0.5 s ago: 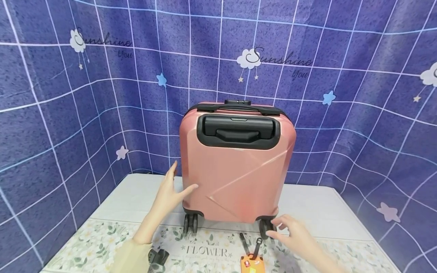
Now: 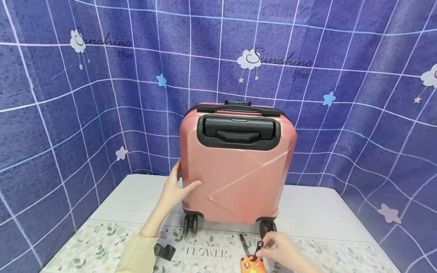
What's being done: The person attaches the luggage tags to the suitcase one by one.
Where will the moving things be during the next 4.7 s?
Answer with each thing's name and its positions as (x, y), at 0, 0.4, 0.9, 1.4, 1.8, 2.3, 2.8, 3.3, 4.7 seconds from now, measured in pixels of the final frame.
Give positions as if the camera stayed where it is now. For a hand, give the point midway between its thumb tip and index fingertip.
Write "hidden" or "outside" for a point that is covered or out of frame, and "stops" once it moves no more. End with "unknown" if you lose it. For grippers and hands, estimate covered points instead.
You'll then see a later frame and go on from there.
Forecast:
orange luggage tag with black strap: (253, 268) (253, 268) (252, 267) (252, 266) (252, 265) (252, 265) (256, 265) (259, 264) (268, 256)
right hand: (255, 250) (253, 256) (248, 261) (250, 260) (250, 255) (248, 255) (253, 253) (257, 252) (262, 236)

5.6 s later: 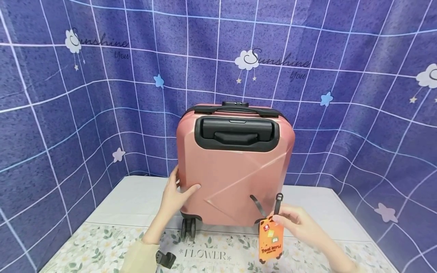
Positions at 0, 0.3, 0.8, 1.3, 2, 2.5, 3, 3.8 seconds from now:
orange luggage tag with black strap: (271, 240) (272, 235) (275, 222) (274, 209) (281, 194) (280, 180) (277, 162) (268, 147)
right hand: (268, 220) (270, 213) (274, 202) (274, 189) (279, 175) (280, 157) (278, 140) (263, 124)

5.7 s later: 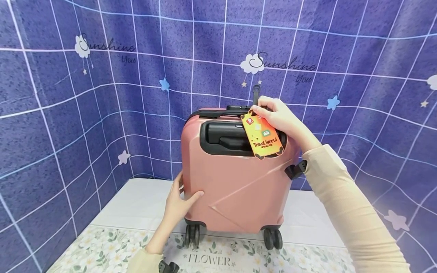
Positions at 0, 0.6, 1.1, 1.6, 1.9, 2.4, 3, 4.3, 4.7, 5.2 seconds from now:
left hand: (188, 180) (188, 180) (187, 180) (186, 179) (182, 177) (175, 155) (176, 131) (210, 97) (221, 94) (234, 89)

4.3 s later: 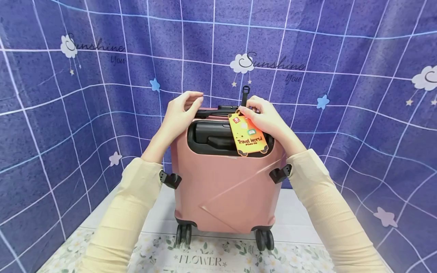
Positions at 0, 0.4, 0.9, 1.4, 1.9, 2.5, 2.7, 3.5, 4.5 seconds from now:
left hand: (198, 97) (209, 94) (222, 89) (223, 100) (221, 108) (222, 100) (225, 101) (221, 99) (226, 103)

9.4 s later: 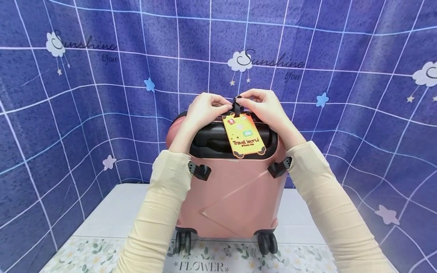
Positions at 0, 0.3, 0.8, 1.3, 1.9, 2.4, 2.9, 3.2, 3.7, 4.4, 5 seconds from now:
orange luggage tag with black strap: (244, 136) (242, 135) (242, 135) (239, 136) (239, 136) (239, 136) (239, 135) (235, 136) stops

